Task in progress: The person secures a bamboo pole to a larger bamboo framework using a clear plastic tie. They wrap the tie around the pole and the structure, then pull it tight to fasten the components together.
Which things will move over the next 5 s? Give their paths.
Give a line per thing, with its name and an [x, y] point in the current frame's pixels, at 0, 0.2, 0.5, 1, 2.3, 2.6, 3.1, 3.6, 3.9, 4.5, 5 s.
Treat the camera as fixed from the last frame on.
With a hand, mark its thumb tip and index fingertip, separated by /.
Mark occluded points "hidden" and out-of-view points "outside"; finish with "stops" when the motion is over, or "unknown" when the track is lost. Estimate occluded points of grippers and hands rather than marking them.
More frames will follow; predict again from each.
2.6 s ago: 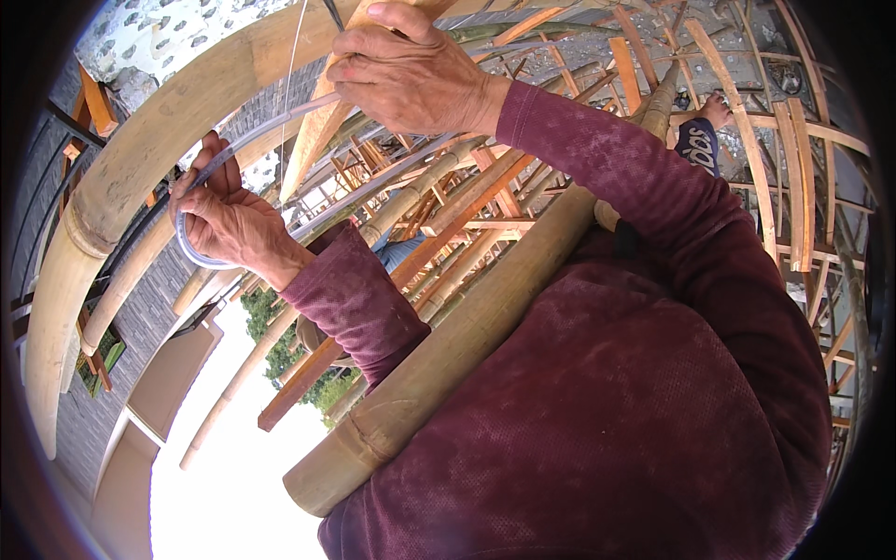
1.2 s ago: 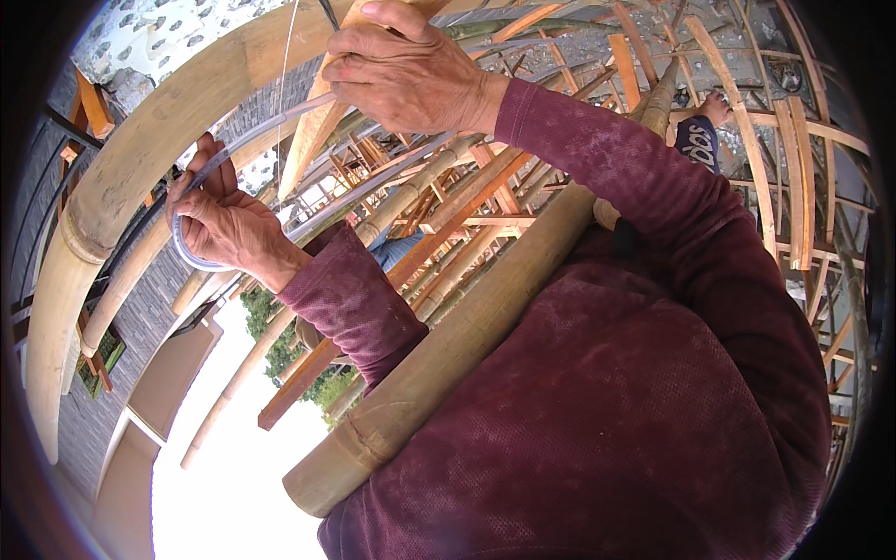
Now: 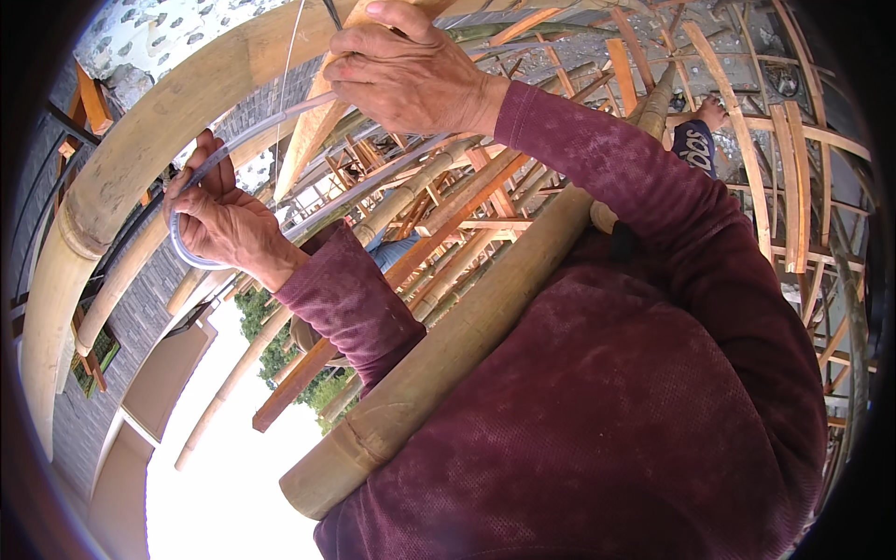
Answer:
clear plastic tube: [204, 167] [204, 167] [204, 166] [203, 169] [200, 170] [199, 171] [208, 122] [232, 86] [242, 73] [244, 123] [260, 119]
left hand: [176, 198]/[189, 165] [178, 196]/[190, 164] [178, 195]/[188, 164] [177, 203]/[190, 163] [177, 198]/[192, 162] [183, 190]/[197, 158] [205, 122]/[217, 101] [212, 83]/[230, 49] [222, 79]/[244, 47] [242, 106]/[242, 79] [274, 91]/[278, 78]

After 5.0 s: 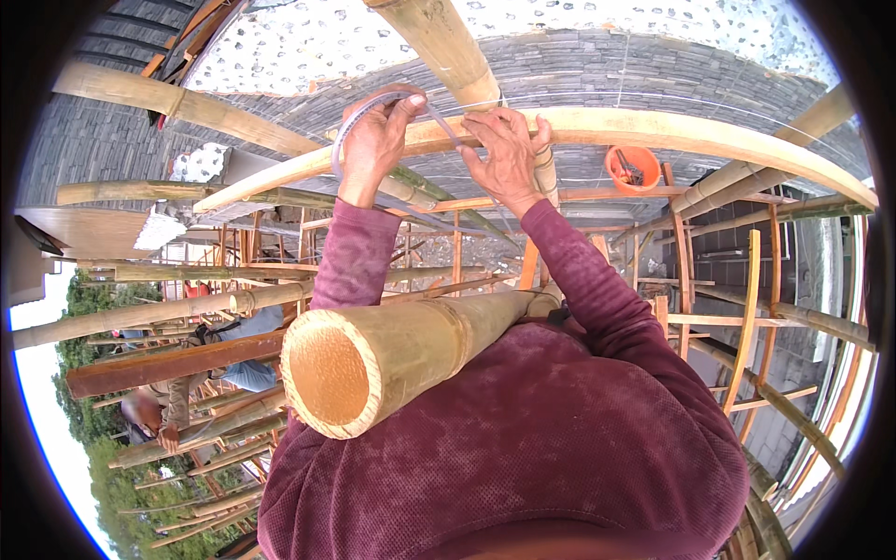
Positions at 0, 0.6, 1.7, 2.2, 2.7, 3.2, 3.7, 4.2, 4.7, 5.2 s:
clear plastic tube: [370, 102] [347, 88] [236, 134] [194, 39] [319, 20] [321, 10] [316, 14] [325, 14] [320, 17] [338, 42]
left hand: [419, 97]/[420, 94] [382, 88]/[382, 84] unknown
right hand: [461, 149]/[464, 125] [506, 197]/[487, 201] [351, 171]/[364, 176] [446, 161]/[447, 148] [458, 145]/[464, 135] [457, 136]/[459, 129] [458, 133]/[459, 129] [457, 132]/[462, 130] [455, 131]/[460, 127] [458, 133]/[455, 125]

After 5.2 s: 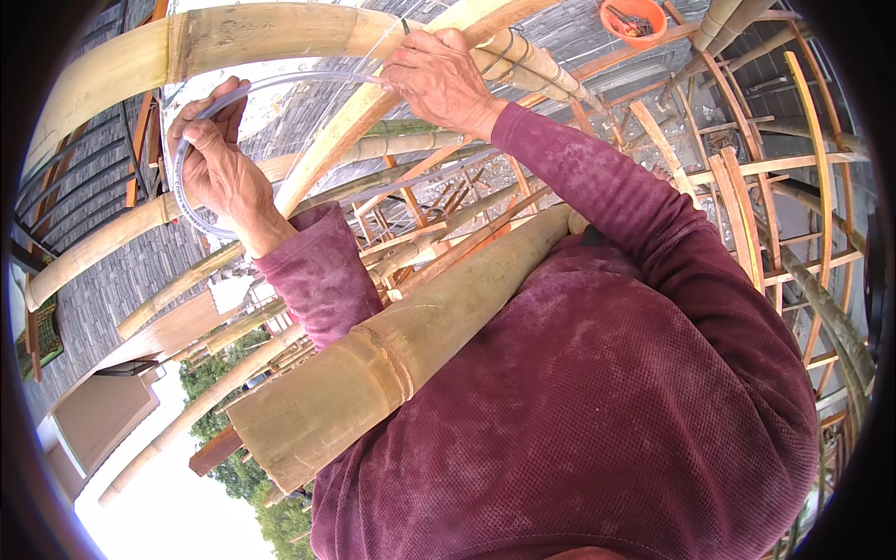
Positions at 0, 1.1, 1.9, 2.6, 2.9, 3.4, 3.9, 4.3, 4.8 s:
clear plastic tube: [210, 111] [258, 116] [267, 120] [250, 123] [252, 119] [252, 121] [247, 122] [278, 125] [254, 126]
left hand: [185, 125]/[209, 102] [252, 111]/[255, 107] [281, 100]/[275, 103] [252, 111]/[256, 110] [252, 108]/[254, 106] [246, 113]/[252, 109] [240, 116]/[243, 115] [310, 94]/[289, 94] [280, 98]/[275, 100]
right hand: [395, 86]/[387, 80] [397, 94]/[383, 89] [388, 97]/[381, 87] [392, 103]/[380, 99] [393, 99]/[383, 93] [389, 98]/[382, 93] [382, 98]/[378, 92] [382, 102]/[371, 99] [398, 100]/[381, 96]

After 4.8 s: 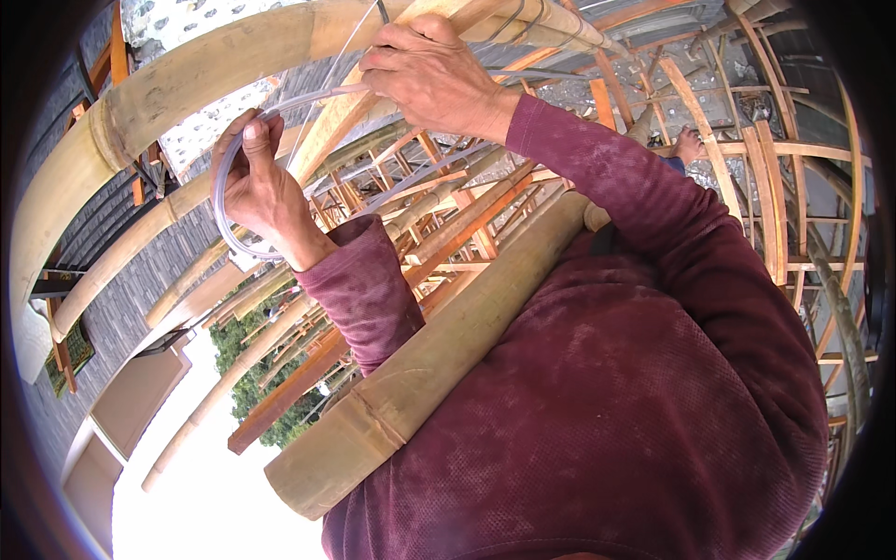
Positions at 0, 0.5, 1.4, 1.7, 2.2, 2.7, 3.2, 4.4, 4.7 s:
clear plastic tube: [235, 144] [227, 148] [250, 140] [259, 128] [241, 139] stops
left hand: [254, 115]/[252, 111] [240, 123]/[240, 119] [266, 112]/[258, 110] [280, 102]/[280, 97] [258, 112]/[256, 108] unknown
right hand: [391, 84]/[371, 81] [381, 85]/[363, 83] [384, 84]/[367, 84] [379, 85]/[365, 82] [382, 86]/[376, 78] [379, 85]/[363, 81] [380, 86]/[363, 81] [374, 95]/[370, 82] [377, 93]/[374, 81]

